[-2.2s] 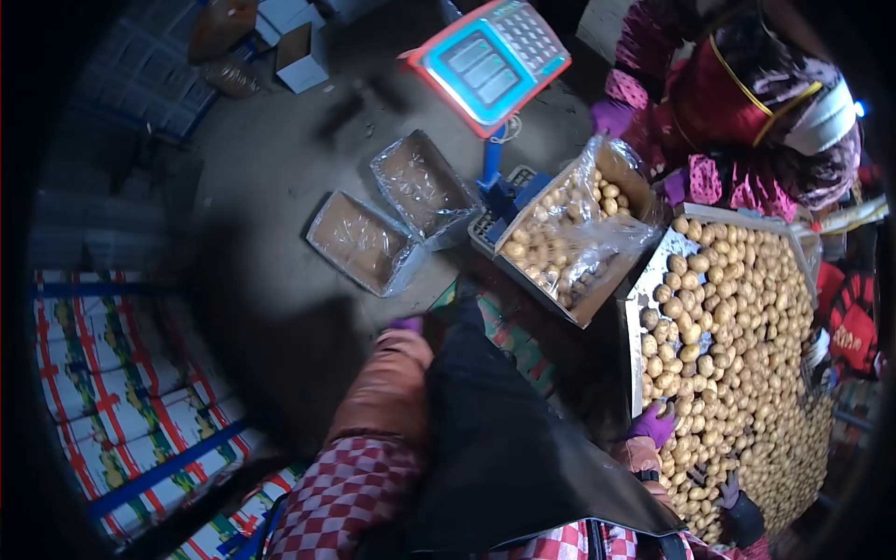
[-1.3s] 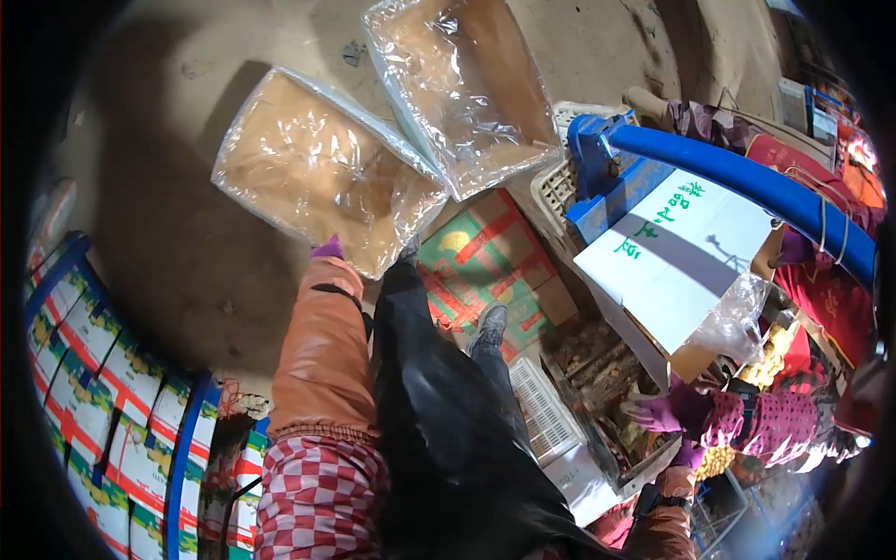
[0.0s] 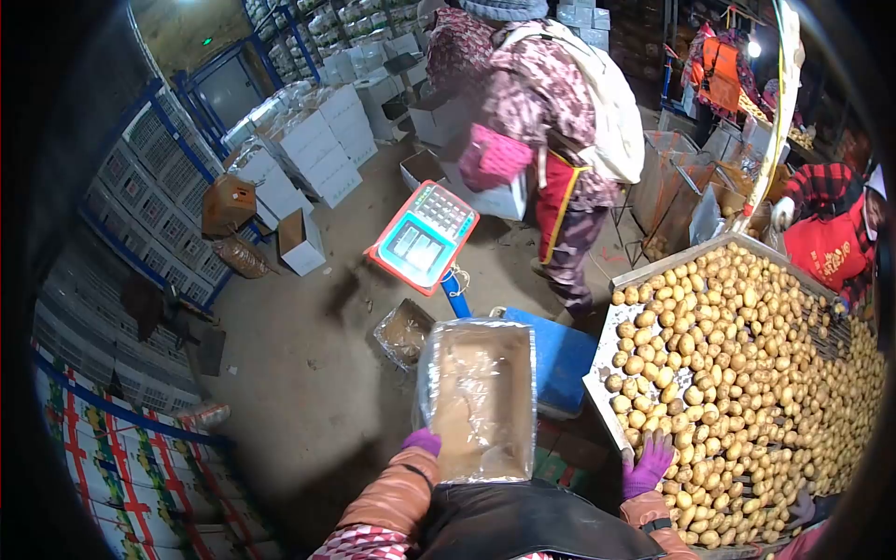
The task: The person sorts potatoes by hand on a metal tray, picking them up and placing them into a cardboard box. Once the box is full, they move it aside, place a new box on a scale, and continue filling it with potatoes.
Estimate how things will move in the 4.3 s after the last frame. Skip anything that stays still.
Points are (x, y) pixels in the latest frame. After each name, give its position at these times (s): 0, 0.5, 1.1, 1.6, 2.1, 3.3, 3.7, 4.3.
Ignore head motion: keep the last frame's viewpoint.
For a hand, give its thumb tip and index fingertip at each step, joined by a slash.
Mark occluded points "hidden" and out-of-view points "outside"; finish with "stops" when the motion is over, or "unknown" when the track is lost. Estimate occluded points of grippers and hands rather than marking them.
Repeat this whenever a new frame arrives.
plastic-lined cardboard box: (479, 399) (548, 367) (551, 341) (546, 320) stops
left hand: (434, 434)/(433, 436) (526, 390)/(521, 388) (524, 363)/(520, 359) (655, 405)/(666, 391) (663, 429)/(683, 415) (625, 462)/(655, 464) (626, 461)/(654, 462) (639, 463)/(662, 456)
right hand: (626, 455)/(650, 434) (626, 451)/(648, 431) (633, 446)/(652, 430) (672, 466)/(680, 451) (702, 493)/(714, 486) (396, 529)/(399, 532) (343, 464)/(342, 463) outside

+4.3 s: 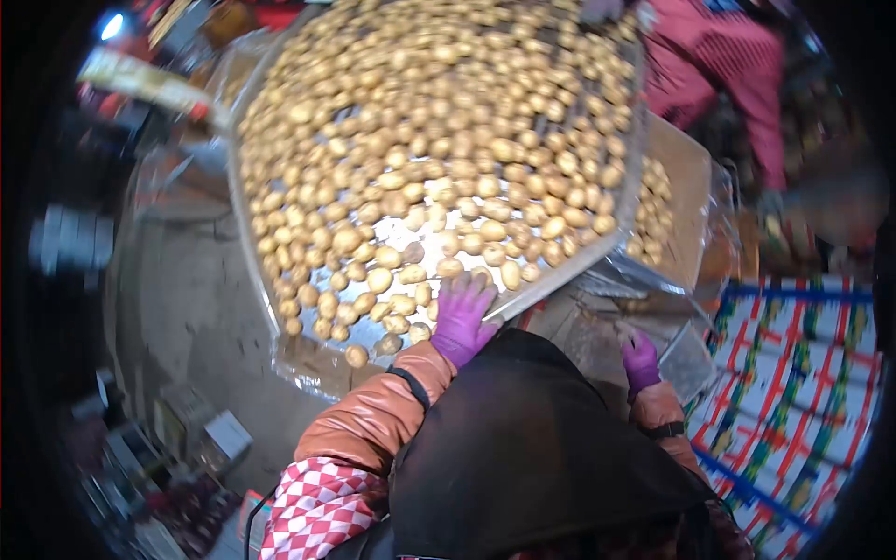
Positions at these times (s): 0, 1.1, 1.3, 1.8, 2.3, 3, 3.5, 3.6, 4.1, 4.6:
yellow potato: hidden hidden hidden hidden (323, 209) (680, 215) hidden hidden hidden hidden
left hand: (499, 322)/(494, 289) (415, 263)/(386, 235) (394, 304)/(369, 290) (343, 209)/(320, 194) (337, 209)/(314, 206) (406, 270)/(381, 237) (406, 315)/(389, 285) (389, 324)/(371, 306) (388, 323)/(370, 303) (375, 290)/(363, 263)
right hand: (617, 339)/(616, 326) (485, 251)/(462, 235) (477, 245)/(459, 233) (478, 216)/(459, 181) (457, 246)/(436, 229) (684, 199)/(669, 192) (688, 185)/(684, 182) (658, 174)/(654, 166) (540, 215)/(534, 196) (486, 195)/(475, 175)

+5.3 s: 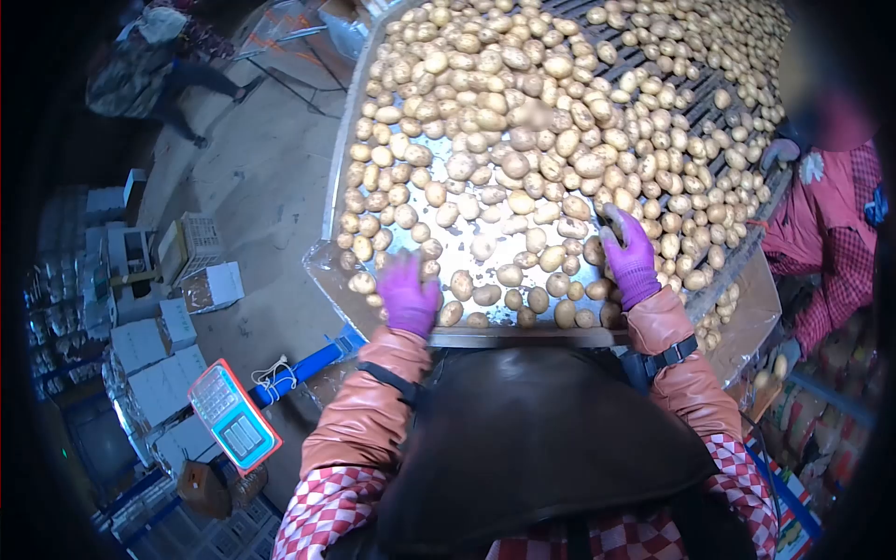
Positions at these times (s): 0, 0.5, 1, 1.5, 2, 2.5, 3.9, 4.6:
yellow potato: hidden hidden (432, 179) (696, 283) hidden hidden hidden hidden
couple of potatoes: hidden hidden hidden hidden hidden (570, 204) (703, 291) hidden
left hand: (445, 283)/(433, 254) (428, 216)/(422, 192) (454, 188)/(451, 178) (510, 227)/(510, 191) (474, 265)/(461, 220) (490, 318)/(494, 283) (460, 222)/(438, 191) (443, 281)/(430, 244)
right hand: (601, 235)/(605, 210) (525, 283)/(517, 243) (559, 219)/(541, 204) (685, 276)/(680, 268) (665, 259)/(670, 233) (572, 199)/(569, 185) (694, 286)/(701, 267) (600, 309)/(612, 273)

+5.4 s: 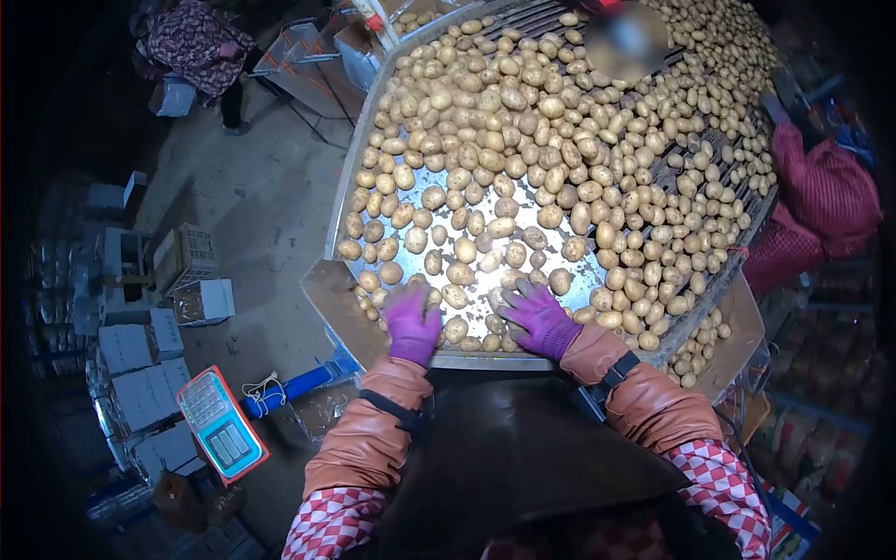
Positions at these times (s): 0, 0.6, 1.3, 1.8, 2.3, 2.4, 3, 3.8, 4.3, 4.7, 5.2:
round yellow potato: hidden hidden hidden hidden hidden hidden hidden hidden (581, 325) (632, 334) (671, 360)
left hand: (449, 316)/(440, 287) (490, 253)/(488, 227) (438, 286)/(442, 254) (504, 306)/(508, 276) (512, 350)/(526, 325) (489, 338)/(499, 312) (495, 213)/(490, 187) (435, 256)/(423, 237) (563, 310)/(563, 282) (532, 258)/(528, 217) (556, 311)/(574, 276)
right hand: (511, 334)/(499, 308) (545, 321)/(555, 285) (522, 294)/(525, 268) (593, 316)/(592, 299) (545, 328)/(554, 290) (528, 317)/(531, 281) (510, 326)/(502, 305) (540, 328)/(540, 301) (598, 309)/(580, 296) (660, 323)/(635, 303) (691, 348)/(675, 331)

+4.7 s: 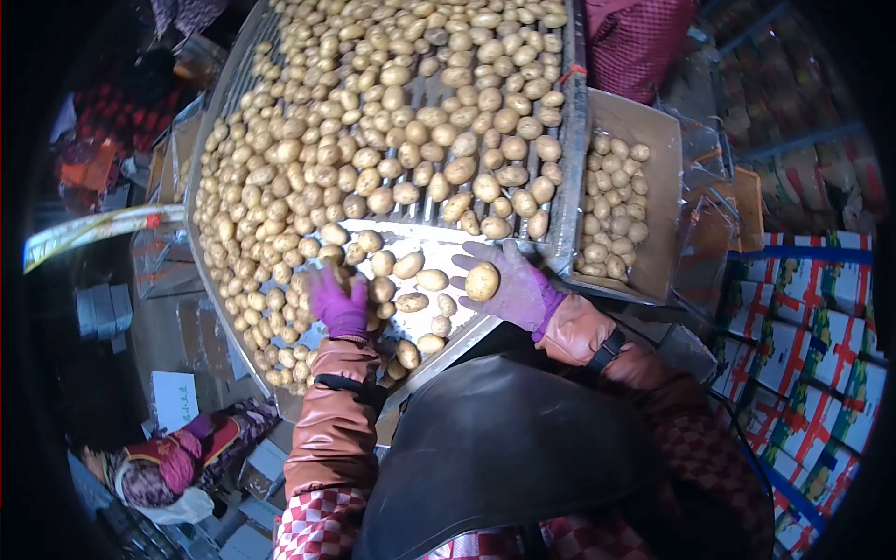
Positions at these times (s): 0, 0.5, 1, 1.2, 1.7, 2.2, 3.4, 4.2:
round yellow potato: (482, 281) (557, 262) hidden hidden hidden hidden hidden hidden
handful of potatoes: hidden hidden hidden hidden hidden hidden (361, 280) (359, 229)
left hand: (366, 283)/(332, 259) (422, 305)/(405, 268) (416, 306)/(395, 281) (417, 321)/(391, 294) (366, 375)/(337, 358) (319, 379)/(311, 371) (299, 243)/(280, 234) (285, 218)/(279, 221)
right hand: (500, 246)/(465, 248) (569, 232)/(540, 228) (726, 195)/(721, 180) (583, 191)/(561, 187) (438, 280)/(435, 272) (351, 309)/(350, 301) (339, 262)/(343, 265) (352, 204)/(341, 207)

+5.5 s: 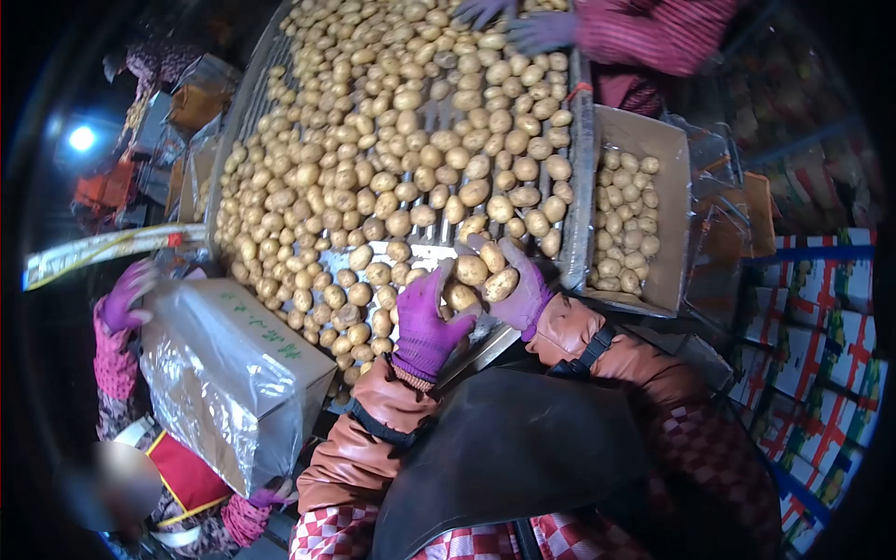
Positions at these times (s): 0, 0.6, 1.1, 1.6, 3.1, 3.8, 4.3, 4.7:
handful of potatoes: (482, 274) (729, 162) hidden hidden hidden hidden hidden hidden
yellow potato: hidden (485, 287) (602, 277) hidden hidden hidden hidden hidden
left hand: (473, 316)/(449, 265) (495, 282)/(490, 272) (485, 262)/(473, 239) (373, 315)/(341, 302) (407, 422)/(393, 403) (404, 329)/(381, 307) (405, 336)/(382, 311) (411, 343)/(388, 322)
right hand: (503, 240)/(467, 238) (755, 173)/(728, 160) (611, 270)/(591, 258) (710, 217)/(701, 200) (379, 323)/(373, 320) (615, 235)/(601, 226) (723, 164)/(707, 148) (469, 227)/(466, 189)

